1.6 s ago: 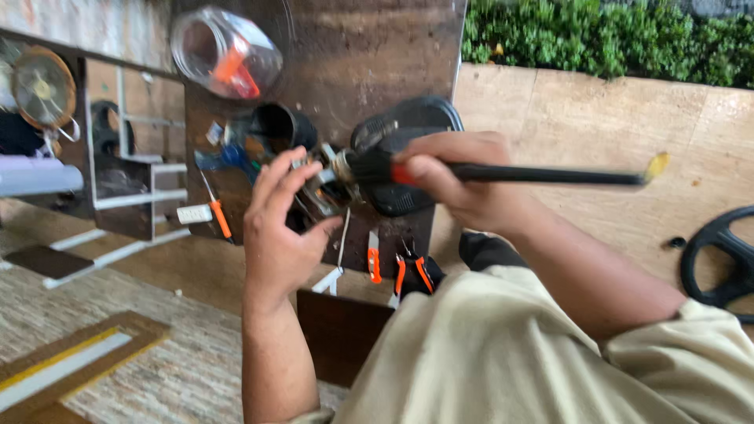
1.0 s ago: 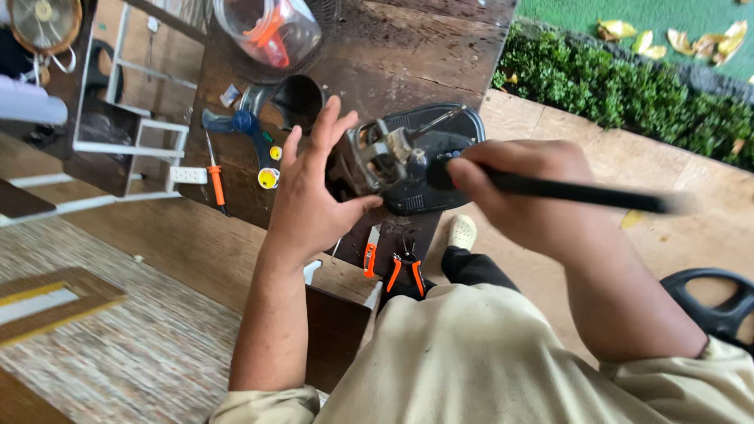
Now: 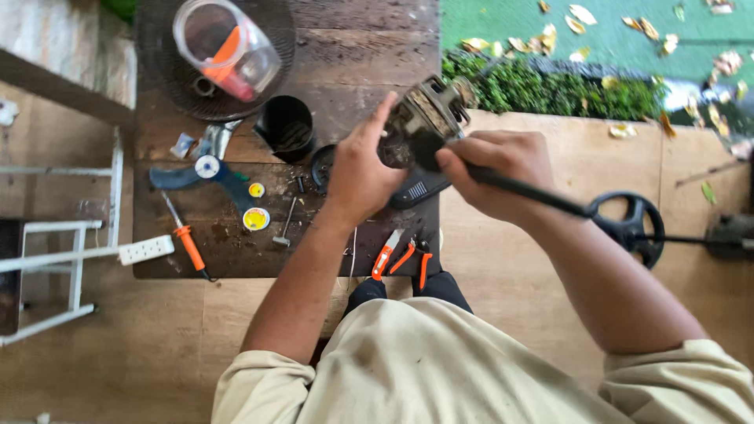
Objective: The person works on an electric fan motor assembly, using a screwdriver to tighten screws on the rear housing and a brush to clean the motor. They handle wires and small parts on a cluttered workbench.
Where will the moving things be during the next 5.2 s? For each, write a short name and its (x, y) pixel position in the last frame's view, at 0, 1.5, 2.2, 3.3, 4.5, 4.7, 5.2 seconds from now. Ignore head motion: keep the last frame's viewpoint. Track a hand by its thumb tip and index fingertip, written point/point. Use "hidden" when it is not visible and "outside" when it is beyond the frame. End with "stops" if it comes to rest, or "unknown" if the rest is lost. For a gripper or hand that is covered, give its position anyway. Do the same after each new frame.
black brush with red collar: (501, 181) (462, 172) (472, 203) (575, 254) (501, 187) (512, 188) (505, 180)
electric fan with exposed motor and black base: (422, 127) (433, 129) (438, 130) (468, 129) (503, 112) (503, 113) (500, 117)
left hand: (418, 167)/(394, 91) (427, 159)/(390, 84) (427, 164)/(394, 88) (446, 134)/(449, 64) (507, 133)/(492, 67) (510, 132)/(493, 66) (516, 133)/(493, 69)
right hand: (444, 152)/(451, 151) (413, 169)/(419, 164) (414, 165)/(426, 174) (555, 205)/(539, 190) (486, 167)/(462, 164) (494, 164)/(470, 158) (494, 156)/(472, 142)

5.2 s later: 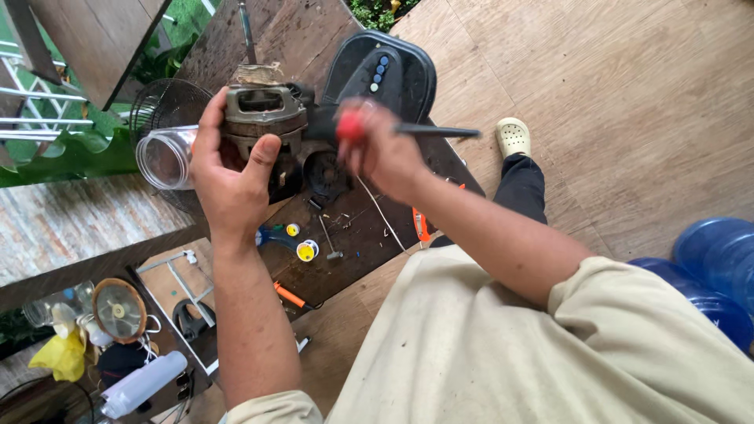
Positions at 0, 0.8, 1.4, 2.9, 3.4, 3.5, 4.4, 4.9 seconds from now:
black brush with red collar: (395, 127) (393, 143) (324, 265) (177, 338) (203, 361) (216, 340) (447, 263) (475, 216)
electric fan with exposed motor and black base: (271, 120) (265, 129) (225, 197) (207, 204) (231, 196) (232, 195) (367, 141) (382, 130)
left hand: (278, 133)/(229, 84) (277, 148)/(221, 99) (293, 293)/(253, 267) (203, 308)/(192, 299) (240, 332)/(220, 318) (260, 320)/(231, 317) (377, 146)/(386, 110) (383, 128)/(401, 106)
right hand: (356, 120)/(330, 123) (351, 132)/(327, 133) (311, 286)/(294, 251) (226, 183)/(184, 159) (247, 193)/(195, 160) (248, 184)/(233, 143) (415, 228)/(401, 213) (460, 191)/(456, 172)

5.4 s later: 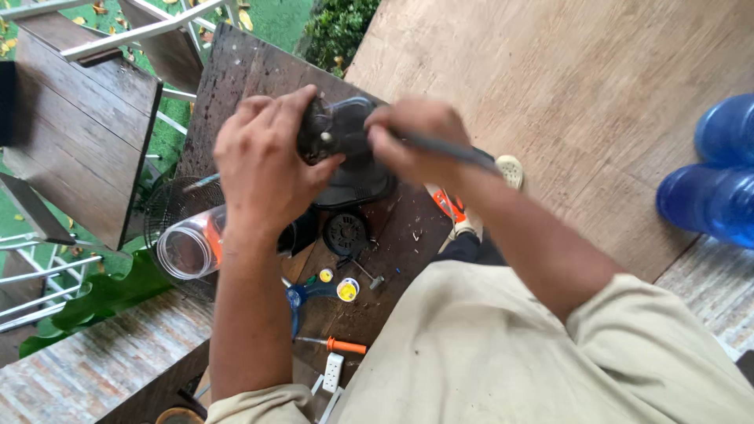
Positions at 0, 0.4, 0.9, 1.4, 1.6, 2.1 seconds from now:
black brush with red collar: (424, 143) (473, 78) (383, 36) (429, 77) (440, 99) (456, 97)
electric fan with exposed motor and black base: (320, 139) (315, 147) (318, 149) (316, 148) (308, 146) (299, 124)
left hand: (334, 154)/(309, 87) (334, 163)/(309, 96) (337, 163)/(315, 102) (335, 159)/(313, 95) (335, 162)/(310, 92) (335, 128)/(317, 78)
right hand: (374, 127)/(366, 117) (371, 89)/(372, 89) (334, 69)/(359, 100) (376, 84)/(374, 104) (386, 94)/(372, 114) (411, 93)/(399, 106)

